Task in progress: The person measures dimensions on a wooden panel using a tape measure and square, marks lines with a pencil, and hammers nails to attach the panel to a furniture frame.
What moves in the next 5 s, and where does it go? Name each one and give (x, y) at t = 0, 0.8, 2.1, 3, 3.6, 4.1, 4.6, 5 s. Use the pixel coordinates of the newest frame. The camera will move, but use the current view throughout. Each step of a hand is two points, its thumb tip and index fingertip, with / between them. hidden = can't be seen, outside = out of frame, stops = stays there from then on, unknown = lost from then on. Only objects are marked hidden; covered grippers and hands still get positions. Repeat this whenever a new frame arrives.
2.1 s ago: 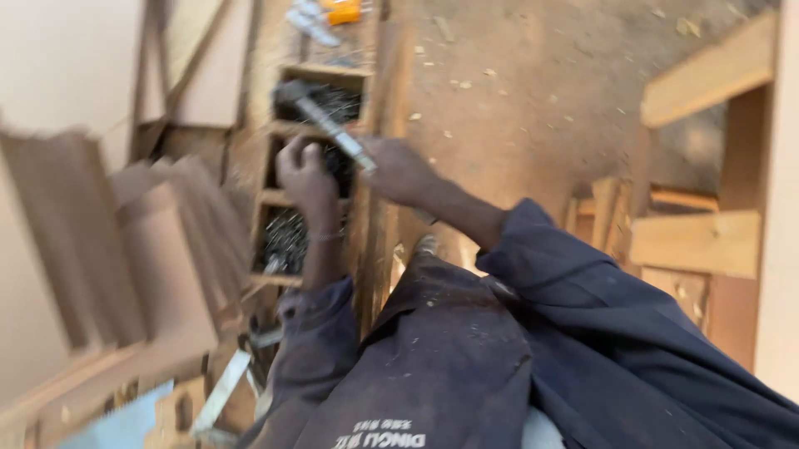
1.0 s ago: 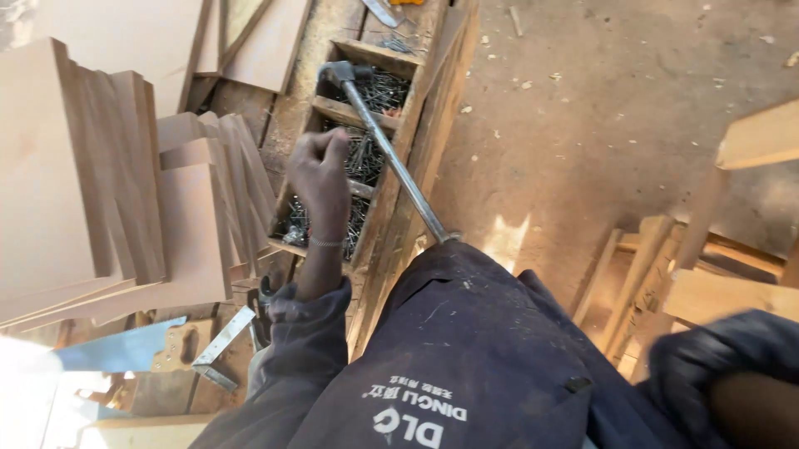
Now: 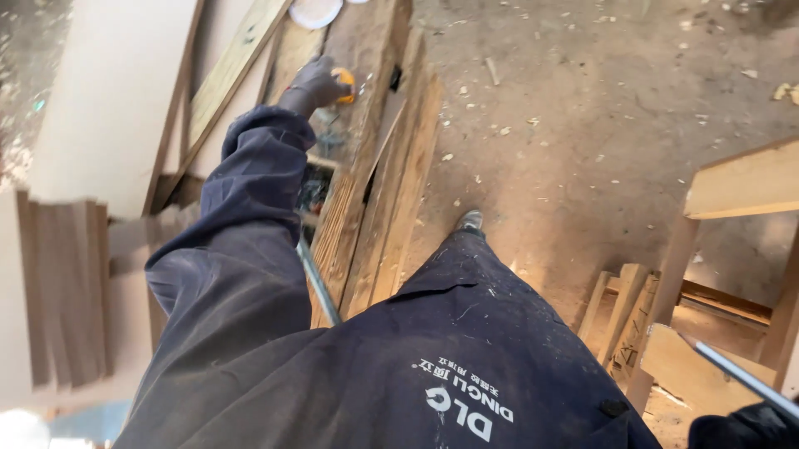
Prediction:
yellow-orange tape measure: (342, 85) (572, 56) outside outside outside outside outside outside
striped pencil: hidden (669, 43) outside outside outside outside outside outside
left hand: (355, 96)/(338, 72) (583, 24)/(601, 51) outside outside outside outside outside outside

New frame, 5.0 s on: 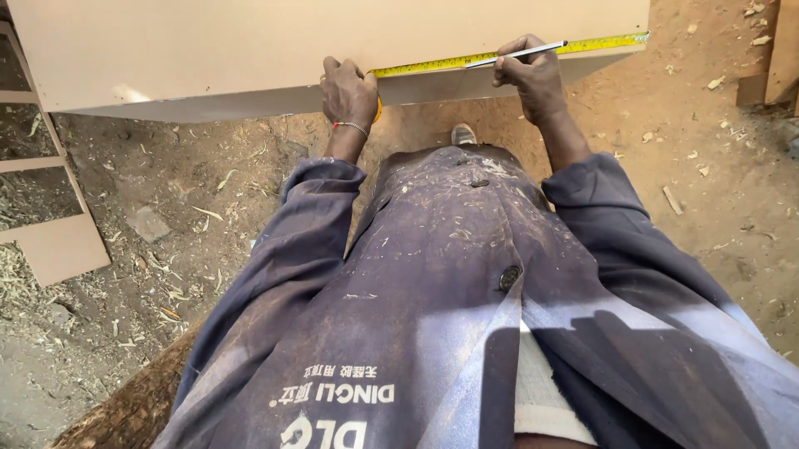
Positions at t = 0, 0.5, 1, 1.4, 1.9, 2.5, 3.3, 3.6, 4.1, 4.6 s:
yellow-orange tape measure: (372, 106) (373, 105) (371, 104) (365, 104) (237, 119) (237, 120) (236, 122) (238, 123) (230, 122) (214, 118)
striped pencil: (516, 55) (522, 55) (518, 56) (519, 57) (446, 81) (344, 75) (343, 77) (346, 78) (339, 77) (346, 74)
left hand: (366, 76)/(360, 84) (366, 74)/(360, 84) (365, 75)/(360, 85) (361, 75)/(355, 84) (229, 85)/(224, 94) (228, 92)/(225, 100) (231, 91)/(227, 97) (234, 90)/(226, 98) (225, 90)/(220, 96) (207, 85)/(205, 91)
right hand: (496, 59)/(501, 57) (498, 56)/(496, 58) (497, 57)/(492, 59) (496, 60)/(494, 62) (427, 81)/(426, 77) (326, 78)/(322, 78) (325, 78)/(320, 79) (328, 81)/(322, 83) (318, 75)/(315, 77) (329, 78)/(327, 77)

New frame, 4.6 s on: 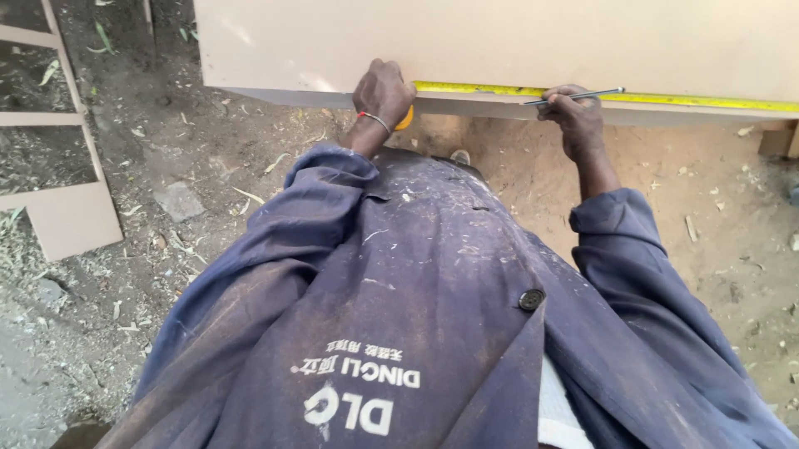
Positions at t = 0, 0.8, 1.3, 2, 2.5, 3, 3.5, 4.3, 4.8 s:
yellow-orange tape measure: (401, 115) (244, 109) (247, 106) (246, 102) (248, 103) (248, 104) (248, 104) (294, 101) (412, 58)
striped pencil: (573, 96) (420, 85) (406, 85) (406, 85) (408, 85) (408, 84) (408, 83) (528, 133) (663, 95)
left hand: (406, 82)/(398, 86) (246, 80)/(239, 82) (246, 79)/(239, 88) (243, 81)/(239, 89) (244, 80)/(239, 89) (244, 81)/(241, 89) (245, 80)/(241, 88) (315, 81)/(314, 80) (447, 55)/(440, 57)
right hand: (550, 97)/(547, 95) (399, 84)/(395, 82) (388, 83)/(382, 83) (388, 83)/(382, 83) (388, 83)/(383, 84) (389, 80)/(385, 80) (388, 81)/(385, 81) (518, 110)/(503, 113) (665, 74)/(652, 75)

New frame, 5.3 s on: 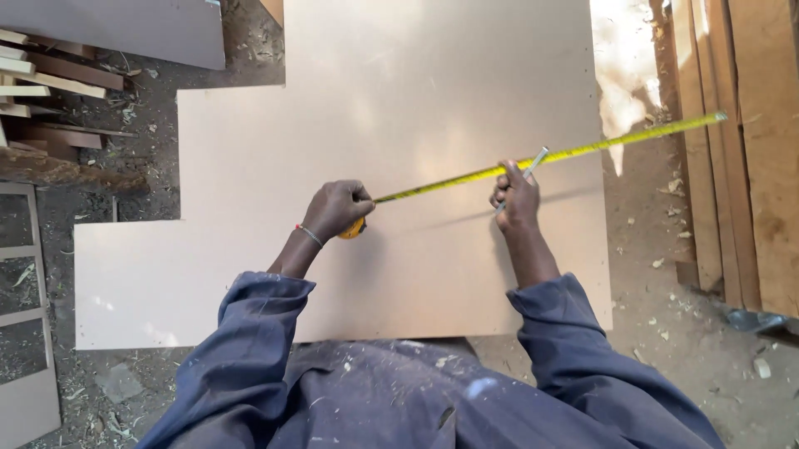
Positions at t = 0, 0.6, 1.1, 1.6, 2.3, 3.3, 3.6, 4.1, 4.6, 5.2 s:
yellow-orange tape measure: (352, 224) (348, 42) outside outside outside outside outside outside (269, 19) (261, 17)
striped pencil: (524, 175) (469, 125) (482, 128) (478, 56) outside outside outside outside outside outside
left hand: (369, 208)/(367, 207) (359, 16)/(362, 21) outside outside outside outside outside outside outside outside/(269, 9)
right hand: (506, 161)/(503, 167) (455, 115)/(444, 124) (471, 119)/(455, 127) outside outside outside outside outside outside outside

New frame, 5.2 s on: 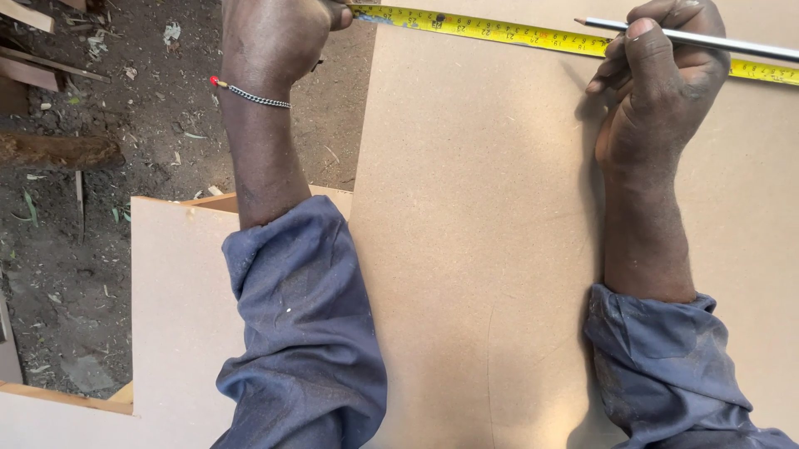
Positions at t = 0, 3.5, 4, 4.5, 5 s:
yellow-orange tape measure: (310, 50) hidden (361, 79) (428, 446) outside
striped pencil: (693, 39) (624, 24) (607, 241) outside outside
right hand: (638, 24)/(637, 26) (562, 30)/(552, 31) (558, 257)/(543, 257) outside outside

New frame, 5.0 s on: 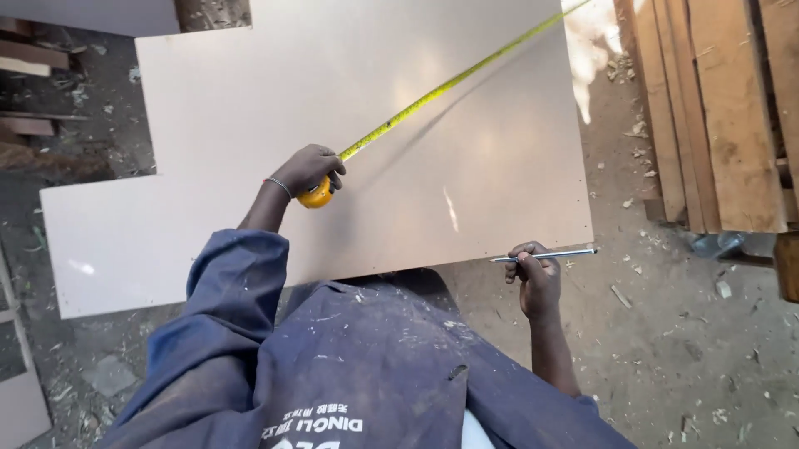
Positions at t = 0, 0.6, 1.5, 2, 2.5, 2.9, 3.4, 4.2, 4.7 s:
yellow-orange tape measure: (315, 191) (237, 152) (151, 87) (146, 69) (146, 69) (153, 68) (149, 86) (438, 296) (514, 207)
striped pencil: (546, 256) (514, 259) (235, 90) (197, 34) (195, 39) (194, 36) (320, 282) (558, 401) (714, 349)
left hand: (338, 169)/(344, 176) (256, 119)/(255, 129) (157, 62)/(163, 67) (152, 54)/(152, 62) (149, 60)/(157, 66) (156, 57)/(166, 62) (160, 79)/(162, 83) (457, 266)/(460, 271) (517, 182)/(516, 186)
right hand: (519, 256)/(512, 256) (488, 258)/(483, 259) (211, 94)/(214, 95) (177, 42)/(172, 39) (177, 47)/(170, 45) (179, 50)/(171, 48) (297, 288)/(296, 289) (536, 380)/(535, 366) (693, 327)/(692, 314)

